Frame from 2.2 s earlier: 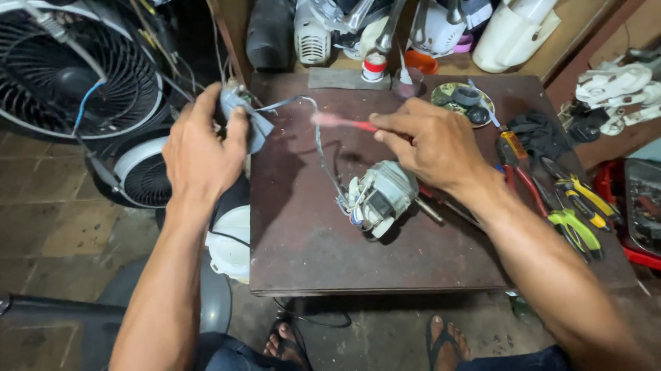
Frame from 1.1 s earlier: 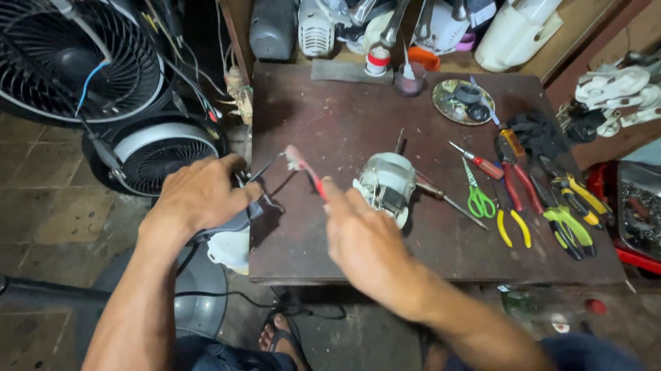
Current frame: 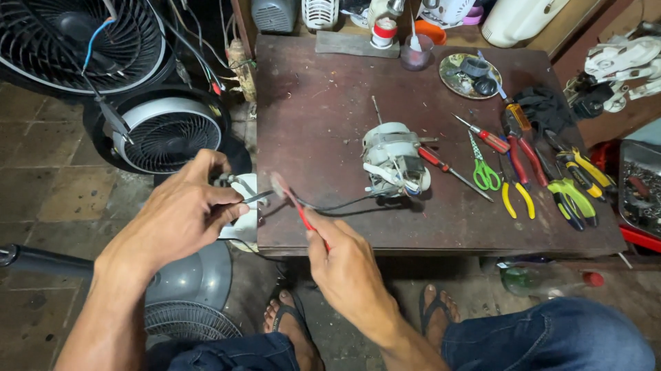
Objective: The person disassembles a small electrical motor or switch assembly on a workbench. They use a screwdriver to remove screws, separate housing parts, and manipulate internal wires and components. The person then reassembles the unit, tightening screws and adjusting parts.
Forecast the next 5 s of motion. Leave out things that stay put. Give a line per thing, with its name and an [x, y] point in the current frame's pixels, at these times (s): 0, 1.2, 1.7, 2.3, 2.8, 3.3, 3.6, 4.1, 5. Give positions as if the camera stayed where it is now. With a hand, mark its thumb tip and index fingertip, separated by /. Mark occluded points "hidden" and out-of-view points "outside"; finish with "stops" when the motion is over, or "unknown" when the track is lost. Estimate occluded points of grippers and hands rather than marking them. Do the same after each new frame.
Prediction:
red toothbrush: [305, 218] [463, 238] [470, 186] stops
gray plastic fan neck bracket: [219, 191] [216, 145] [310, 111] [309, 102] [292, 112] stops
long red-handled screwdriver: [448, 170] [448, 170] [448, 170] [448, 170] [448, 170] [448, 170] [448, 170] [448, 170] [480, 182]
small dark gray capacitor: [412, 167] [412, 167] [412, 167] [412, 167] [412, 167] [398, 148] [390, 147] stops
left hand: [246, 210]/[232, 222] [249, 157]/[240, 147] [339, 102]/[332, 69] [360, 102]/[333, 60] [408, 213]/[404, 158] [401, 166]/[375, 154] [391, 162]/[367, 158] [392, 164]/[370, 153] [383, 157]/[365, 158]
right hand: [313, 234]/[304, 208] [465, 257]/[468, 234] [476, 200]/[478, 186] [464, 148]/[460, 151] [439, 198]/[442, 159] [423, 165]/[418, 143] [483, 152]/[482, 141] [451, 174]/[451, 160] [464, 199]/[456, 193]

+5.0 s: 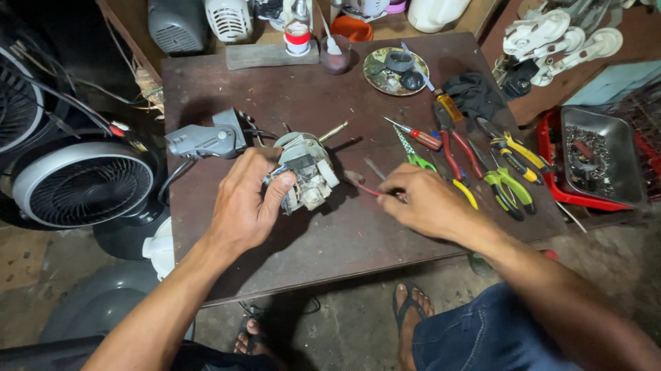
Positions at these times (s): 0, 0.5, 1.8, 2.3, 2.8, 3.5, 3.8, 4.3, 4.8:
silver fan motor: [303, 170] [303, 169] [296, 159] [297, 161] [327, 157] stops
long red-handled screwdriver: [393, 185] [407, 186] [347, 203] [351, 203] [384, 191] [365, 158] [343, 151] [386, 166] [357, 153]
small dark gray capacitor: [299, 163] [299, 160] [288, 154] [291, 154] [312, 151] [336, 147] stops
left hand: [288, 177]/[274, 179] [287, 172]/[276, 174] [270, 165]/[270, 162] [275, 166]/[271, 175] [337, 169]/[309, 166] [320, 119]/[327, 125] [312, 121]/[326, 125] [317, 115]/[329, 118] [318, 120]/[329, 126]
right hand: [387, 201]/[381, 195] [402, 200]/[399, 180] [337, 229]/[328, 195] [341, 225]/[334, 195] [369, 208]/[362, 194] [392, 175]/[377, 167] [378, 183]/[371, 166] [409, 176]/[394, 165] [400, 169]/[381, 158]

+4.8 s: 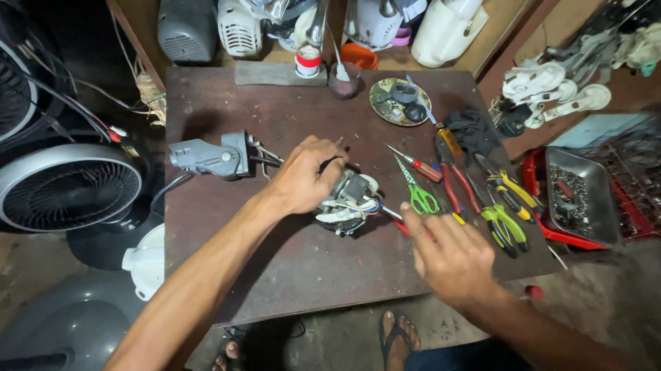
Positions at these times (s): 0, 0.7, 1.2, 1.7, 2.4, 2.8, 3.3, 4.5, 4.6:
silver fan motor: [345, 198] [345, 195] [345, 196] [346, 195] [348, 191] [357, 195] [355, 197] [361, 197] [364, 198]
long red-handled screwdriver: [405, 221] [412, 230] [410, 223] [419, 230] [414, 207] [404, 204] [396, 202] [412, 201] [422, 203]
small dark gray capacitor: [354, 188] [357, 186] [357, 187] [360, 186] [361, 181] [368, 183] [367, 186] [387, 187] [392, 192]
left hand: [339, 160]/[348, 165] [344, 163]/[348, 163] [345, 162]/[348, 161] [345, 163]/[350, 160] [348, 159]/[348, 161] [365, 188]/[371, 171] [359, 194]/[374, 170] [376, 199]/[393, 164] [382, 205]/[404, 169]
right hand: [422, 220]/[403, 207] [403, 239]/[401, 215] [409, 231]/[403, 213] [422, 211]/[398, 210] [407, 213]/[418, 205] [404, 207]/[404, 205] [397, 210]/[403, 215] [404, 208]/[402, 197] [409, 207]/[407, 196]

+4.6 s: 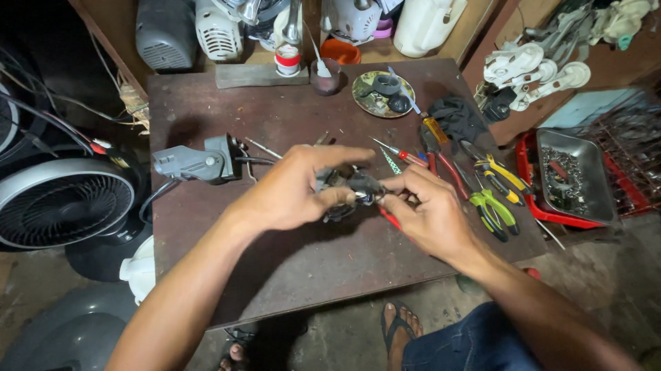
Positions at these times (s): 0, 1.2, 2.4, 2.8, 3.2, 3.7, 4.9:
silver fan motor: [339, 193] [307, 178] stops
long red-handled screwdriver: [398, 194] [288, 270] [347, 261] [348, 253] [348, 250] [339, 238] [353, 183]
small dark gray capacitor: [362, 184] [303, 237] [319, 234] [316, 239] [314, 241] [311, 246] [269, 240]
left hand: [354, 199]/[372, 161] [303, 264]/[301, 245] [319, 261]/[313, 237] [323, 261]/[311, 238] [329, 261]/[316, 238] [324, 255]/[308, 229] [272, 266]/[261, 233]
right hand: [385, 198]/[382, 188] [340, 264]/[340, 257] [323, 250]/[322, 233] [322, 249]/[323, 240] [325, 245]/[320, 233] [327, 248]/[336, 252] [374, 177]/[380, 160]

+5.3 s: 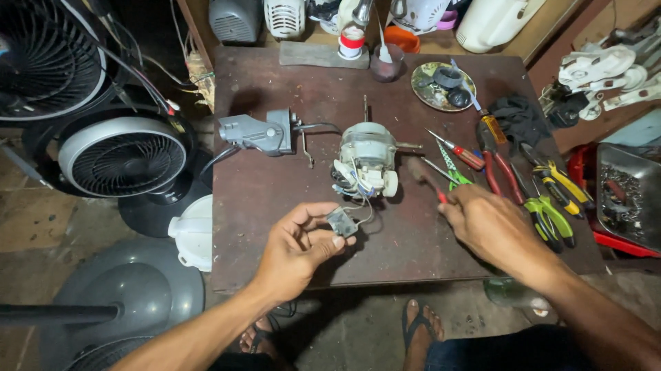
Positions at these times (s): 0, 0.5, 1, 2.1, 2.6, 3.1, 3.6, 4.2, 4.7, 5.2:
red toothbrush: [443, 198] [399, 236] [433, 226] [455, 220] [436, 239] [423, 244] [436, 238] [438, 238] [439, 244] [444, 236]
small dark gray capacitor: [342, 222] [360, 214] [343, 205] [352, 220] [340, 219] [344, 219] [340, 209] [345, 234] [345, 229] [338, 218]
left hand: [343, 242]/[336, 208] [361, 234]/[351, 207] [347, 224]/[339, 195] [354, 238]/[344, 230] [333, 234]/[343, 205] [349, 235]/[344, 209] [335, 224]/[336, 198] [354, 249]/[339, 232] [335, 222]/[352, 222] [329, 222]/[343, 217]
right hand: [444, 215]/[447, 208] [403, 256]/[420, 261] [437, 242]/[446, 243] [439, 223]/[442, 215] [427, 244]/[427, 238] [413, 247]/[411, 250] [424, 247]/[425, 232] [425, 245]/[421, 234] [423, 250]/[416, 239] [426, 240]/[429, 234]

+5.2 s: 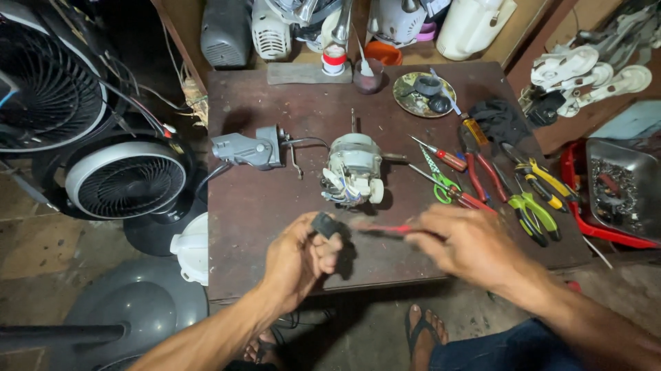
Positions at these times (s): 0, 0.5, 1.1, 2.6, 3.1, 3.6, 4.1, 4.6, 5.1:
red toothbrush: [405, 230] [389, 237] [385, 254] [451, 188] [418, 193] [445, 188] [446, 204] [434, 202] [476, 222]
small dark gray capacitor: [325, 225] [338, 229] [347, 233] hidden hidden hidden hidden hidden hidden
left hand: [317, 229]/[331, 223] [327, 221]/[343, 211] [359, 231]/[346, 229] [336, 212]/[327, 177] [344, 220]/[330, 184] [342, 214]/[322, 179] [324, 209]/[313, 171] [327, 206]/[296, 160] [335, 221]/[318, 165]
right hand: [409, 240]/[413, 234] [398, 249]/[396, 240] [400, 259]/[405, 255] [462, 196]/[462, 195] [424, 204]/[427, 199] [452, 201]/[450, 191] [454, 216]/[454, 210] [440, 210]/[443, 192] [387, 215]/[387, 187]

